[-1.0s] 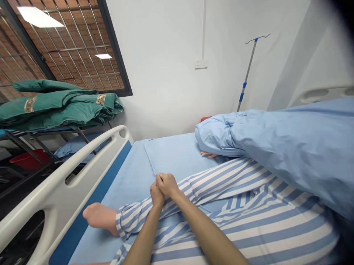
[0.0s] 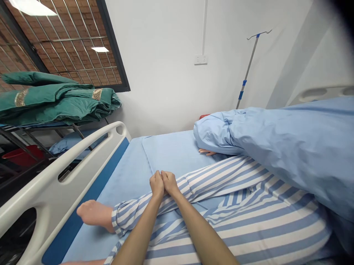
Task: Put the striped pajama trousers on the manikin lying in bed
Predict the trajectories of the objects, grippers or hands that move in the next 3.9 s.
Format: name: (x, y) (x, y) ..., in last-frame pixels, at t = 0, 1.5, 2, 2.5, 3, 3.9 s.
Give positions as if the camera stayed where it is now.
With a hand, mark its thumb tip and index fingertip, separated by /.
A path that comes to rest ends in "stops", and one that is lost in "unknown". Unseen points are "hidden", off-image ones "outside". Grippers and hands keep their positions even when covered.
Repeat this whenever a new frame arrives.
blue and white striped pajama trousers: (220, 219) (217, 216) stops
left hand: (157, 173)/(161, 180) (170, 171)/(174, 180) (175, 165)/(179, 171) (183, 168)/(186, 175) (191, 164)/(194, 170) (199, 160)/(202, 166)
right hand: (163, 172)/(162, 182) (176, 169)/(177, 178) (185, 165)/(184, 173) (187, 163)/(188, 172) (195, 159)/(194, 167) (203, 158)/(202, 166)

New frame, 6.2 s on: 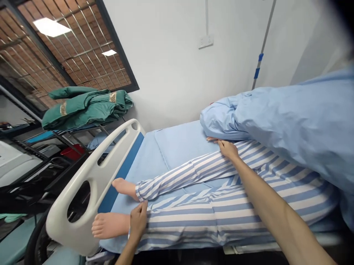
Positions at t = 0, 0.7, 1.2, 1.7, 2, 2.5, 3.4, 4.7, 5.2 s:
blue and white striped pajama trousers: (221, 195) (212, 203) (210, 202) (211, 203) (211, 201) stops
left hand: (145, 199)/(144, 211) (139, 198)/(141, 208) (148, 203)/(151, 212) (150, 195)/(149, 206) (156, 199)/(158, 208) (155, 199)/(159, 205) (159, 197)/(162, 204) (167, 196)/(171, 201) (169, 192)/(170, 196)

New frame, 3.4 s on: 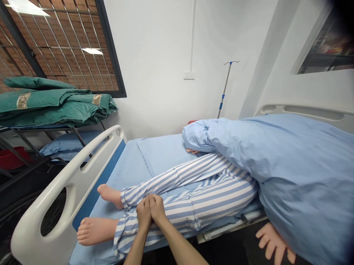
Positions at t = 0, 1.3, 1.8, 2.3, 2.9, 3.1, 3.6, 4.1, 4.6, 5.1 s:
left hand: (150, 197)/(153, 204) (158, 197)/(160, 201) (160, 193)/(160, 196) (159, 197)/(162, 199) (166, 202)/(168, 206) (167, 202)/(169, 206) (174, 194)/(175, 199) (175, 196)/(178, 201) (181, 192)/(183, 196) (184, 193)/(186, 197)
right hand: (152, 194)/(149, 205) (162, 191)/(159, 201) (163, 191)/(160, 200) (167, 194)/(164, 202) (172, 189)/(170, 200) (175, 192)/(173, 202) (179, 191)/(175, 200) (182, 192)/(180, 199) (187, 191)/(182, 198) (197, 187)/(193, 196)

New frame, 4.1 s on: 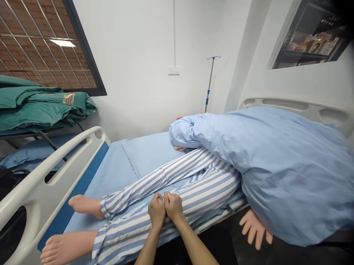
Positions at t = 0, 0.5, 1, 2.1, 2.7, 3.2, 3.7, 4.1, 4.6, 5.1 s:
left hand: (159, 197)/(162, 201) (166, 192)/(167, 196) (169, 193)/(171, 196) (185, 186)/(187, 188) (190, 186)/(193, 188) (195, 182)/(198, 185) (195, 185)/(199, 188) (202, 178)/(206, 180) (203, 180)/(207, 183) (206, 173)/(209, 176)
right hand: (166, 192)/(165, 199) (171, 190)/(166, 198) (181, 185)/(178, 194) (194, 177)/(190, 185) (199, 173)/(196, 181) (201, 173)/(198, 181) (206, 168)/(206, 177) (207, 171)/(205, 178) (208, 168)/(208, 176) (212, 169)/(209, 176)

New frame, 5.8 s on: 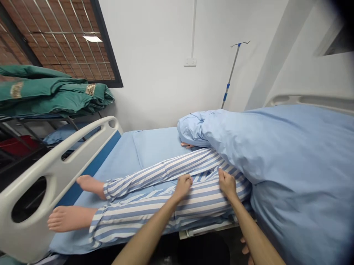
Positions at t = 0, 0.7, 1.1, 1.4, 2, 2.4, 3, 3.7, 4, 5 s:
blue and white striped pajama trousers: (178, 191) (176, 193) (170, 194) (170, 193) (170, 194) (171, 193) (171, 192) (172, 194) (171, 194) (170, 196)
left hand: (187, 182)/(190, 185) (113, 198)/(116, 201) (115, 196)/(117, 199) (122, 199)/(125, 202) (121, 197)/(122, 201) (127, 197)/(129, 202) (129, 194)/(129, 197) (131, 192)/(132, 198) (127, 199)/(130, 203) (130, 200)/(135, 208)
right hand: (219, 171)/(217, 178) (153, 180)/(152, 190) (122, 196)/(121, 206) (121, 192)/(120, 204) (126, 195)/(124, 204) (127, 193)/(125, 203) (133, 191)/(130, 200) (133, 191)/(130, 198) (133, 191)/(131, 200) (136, 198)/(135, 207)

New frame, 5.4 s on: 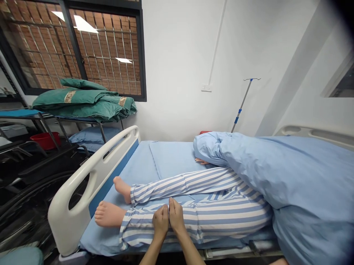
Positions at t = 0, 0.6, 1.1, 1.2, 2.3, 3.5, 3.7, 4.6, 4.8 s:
left hand: (166, 205)/(169, 213) (171, 204)/(172, 214) (170, 201)/(169, 213) (169, 198)/(168, 209) (183, 199)/(182, 209) (191, 205)/(192, 213) (193, 207)/(193, 216) (201, 204)/(202, 211) (202, 202)/(203, 210)
right hand: (170, 200)/(168, 209) (175, 199)/(173, 208) (178, 200)/(175, 208) (179, 199)/(176, 208) (188, 198)/(185, 208) (195, 198)/(192, 208) (200, 197)/(197, 207) (213, 194)/(211, 204) (213, 198)/(210, 207)

